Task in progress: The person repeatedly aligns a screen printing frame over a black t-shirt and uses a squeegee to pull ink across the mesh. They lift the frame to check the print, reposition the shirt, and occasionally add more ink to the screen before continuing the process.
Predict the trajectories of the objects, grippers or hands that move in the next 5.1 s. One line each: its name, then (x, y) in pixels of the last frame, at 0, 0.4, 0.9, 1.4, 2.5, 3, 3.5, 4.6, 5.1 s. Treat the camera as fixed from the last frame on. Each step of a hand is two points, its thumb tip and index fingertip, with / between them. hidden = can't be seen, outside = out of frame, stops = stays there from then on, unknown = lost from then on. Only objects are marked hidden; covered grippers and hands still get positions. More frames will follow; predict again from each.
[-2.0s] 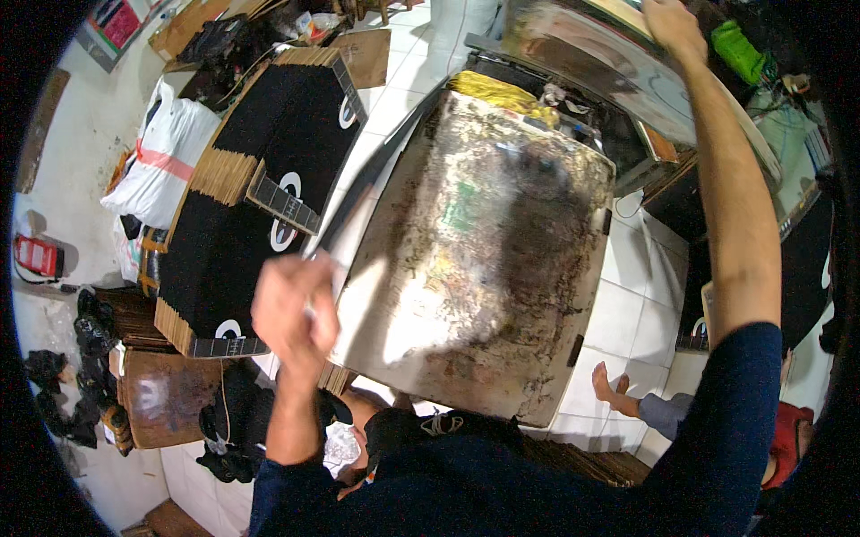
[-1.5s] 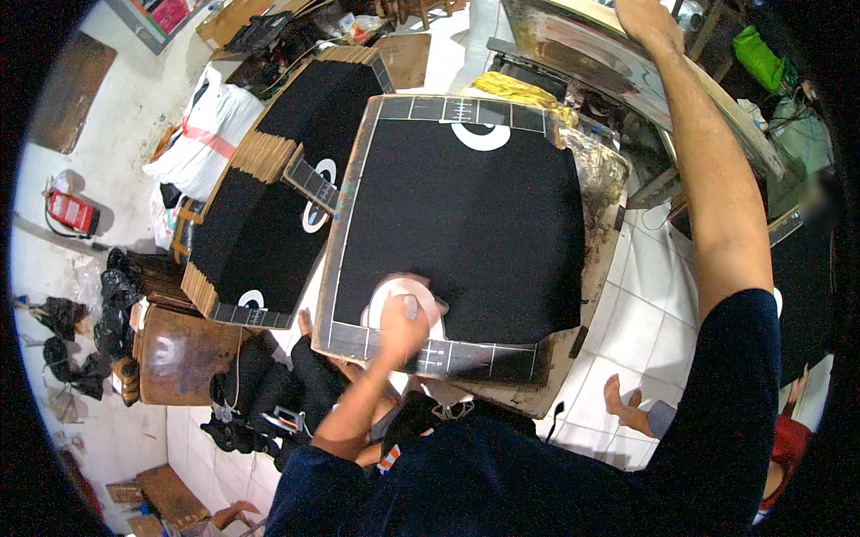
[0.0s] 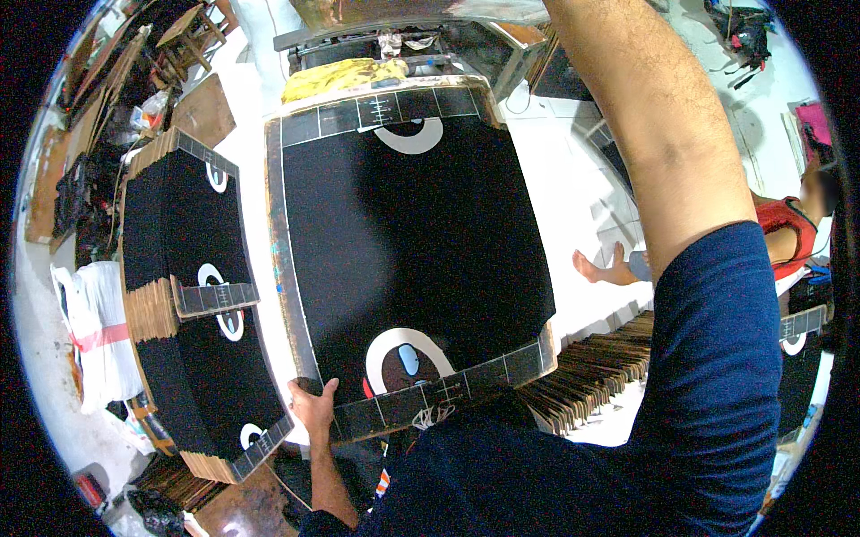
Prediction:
screen printing frame: (430, 16) (421, 15) (429, 4) outside hidden hidden hidden (438, 153) (433, 152)
squeegee: hidden hidden hidden hidden hidden hidden hidden (404, 79) (421, 134)
board with black printed shirt fabric: (414, 252) (413, 249) (412, 249) (413, 241) (397, 237) stops
left hand: (336, 381)/(299, 379) (332, 373)/(295, 373) (334, 378)/(294, 371) (338, 373)/(300, 376) (410, 108)/(390, 100) (506, 166)/(497, 140) (494, 154)/(485, 128) (394, 270)/(340, 238) (392, 266)/(343, 238)

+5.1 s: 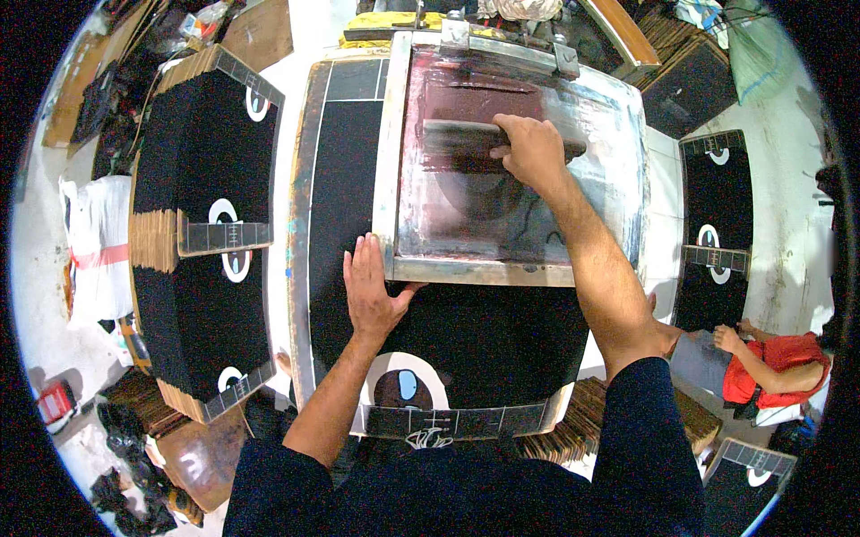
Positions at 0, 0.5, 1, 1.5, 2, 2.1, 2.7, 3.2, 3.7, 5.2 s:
screen printing frame: (511, 164) (512, 162) (513, 165) (511, 167) (513, 167) (515, 168) (515, 172) (509, 167) (514, 166) outside
squeegee: (503, 137) (503, 59) (506, 60) (504, 83) (497, 163) (499, 165) (509, 124) (502, 66) (502, 51) hidden
left hand: (420, 282)/(372, 238) (418, 286)/(372, 241) (416, 287)/(371, 243) (416, 287)/(372, 243) (415, 286)/(371, 243) (416, 285)/(371, 240) (412, 287)/(362, 250) (409, 288)/(361, 254) (411, 285)/(363, 250) (470, 251)/(451, 218)
right hand: (494, 155)/(494, 128) (493, 79)/(497, 57) (491, 76)/(492, 54) (498, 99)/(496, 77) (505, 175)/(498, 154) (503, 175)/(498, 151) (507, 133)/(507, 110) (496, 85)/(496, 55) (487, 63)/(488, 31) unknown

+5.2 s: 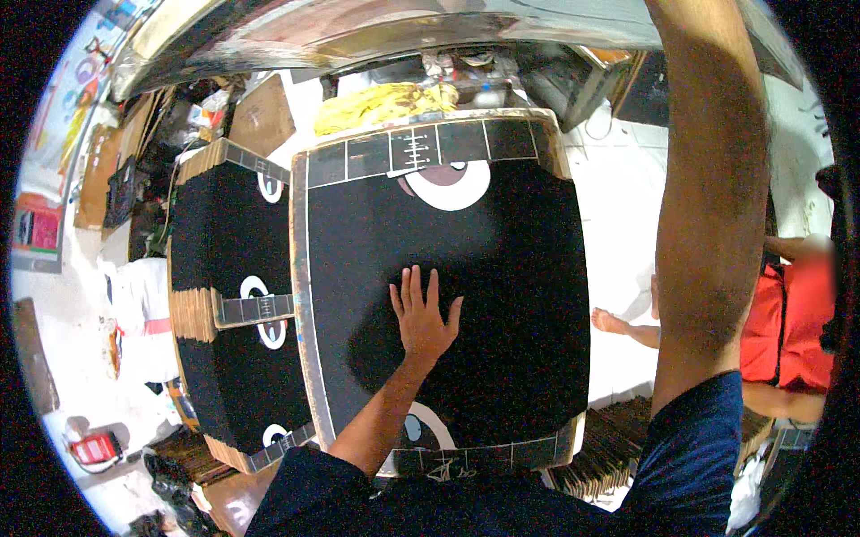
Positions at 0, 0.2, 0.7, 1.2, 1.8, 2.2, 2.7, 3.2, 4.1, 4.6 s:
screen printing frame: (430, 30) (431, 12) (430, 10) (453, 10) (498, 36) (469, 18) (460, 20) (489, 20) (478, 13) (494, 21)
board with black printed shirt fabric: (443, 295) (443, 295) (443, 295) (443, 295) (469, 280) (471, 279) (712, 191) stops
board with black printed shirt fabric: hidden hidden hidden hidden hidden hidden (344, 335) (257, 363) (364, 349) (389, 327)
left hand: (458, 299)/(433, 272) (458, 298)/(433, 271) (458, 298)/(433, 272) (448, 294)/(426, 268) (354, 417)/(355, 414) (353, 429)/(349, 424) (346, 445)/(343, 443) (217, 363)/(223, 370) (357, 428)/(332, 423) (291, 439)/(307, 449)

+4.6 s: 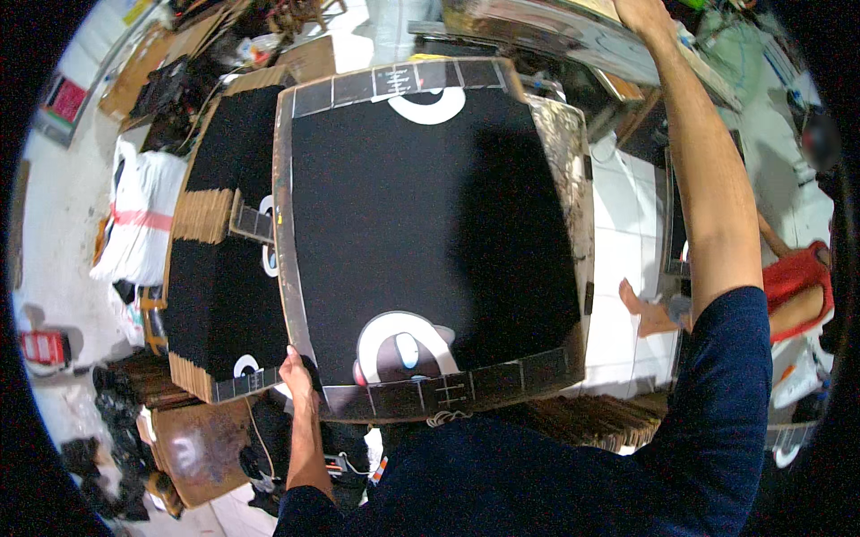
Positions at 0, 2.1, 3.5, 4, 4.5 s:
screen printing frame: (585, 38) (582, 36) (527, 161) stops
squeegee: hidden hidden (517, 94) (514, 122) (517, 98)
board with black printed shirt fabric: (427, 242) (478, 244) (467, 239) stops
left hand: (292, 344)/(307, 359) (360, 321)/(327, 312) (454, 253)/(420, 204) stops
right hand: outside outside (514, 100)/(515, 83) (513, 129)/(519, 112) (516, 105)/(519, 91)

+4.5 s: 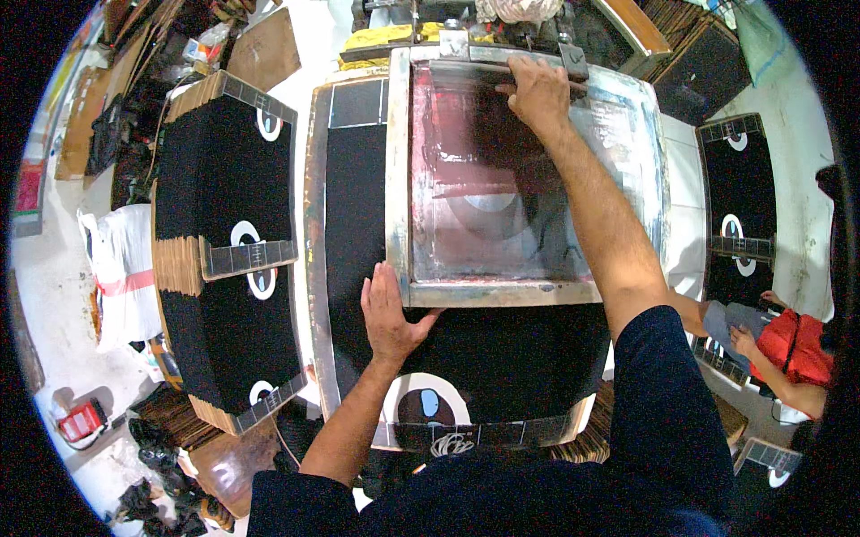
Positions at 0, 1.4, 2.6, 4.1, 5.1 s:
screen printing frame: (527, 177) (536, 184) (525, 177) (517, 2) outside
squeegee: (511, 78) (515, 192) (508, 143) hidden hidden
board with black printed shirt fabric: hidden hidden hidden (341, 301) (294, 328)
left hand: (437, 307)/(389, 266) (435, 296)/(382, 259) (429, 307)/(384, 279) (326, 319)/(328, 323) (261, 352)/(262, 352)
right hand: (510, 88)/(513, 68) (525, 203)/(517, 187) (517, 153)/(516, 133) unknown

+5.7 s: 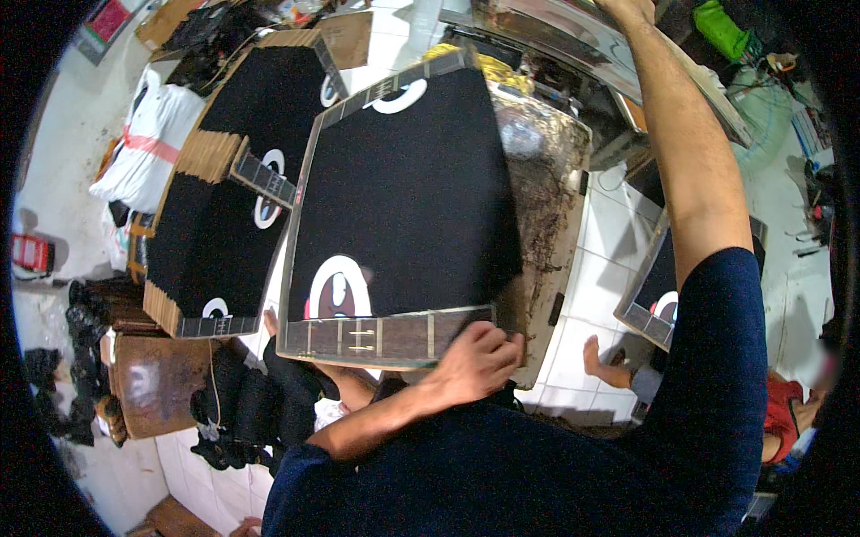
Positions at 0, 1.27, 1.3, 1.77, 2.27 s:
screen printing frame: (611, 56) (595, 63) stops
board with black printed shirt fabric: (403, 215) (454, 239) (451, 240) (455, 235) (457, 230)
left hand: (508, 371)/(514, 357) (297, 271)/(300, 286) (294, 272)/(296, 285) (318, 292)/(301, 288) (325, 282)/(302, 277)

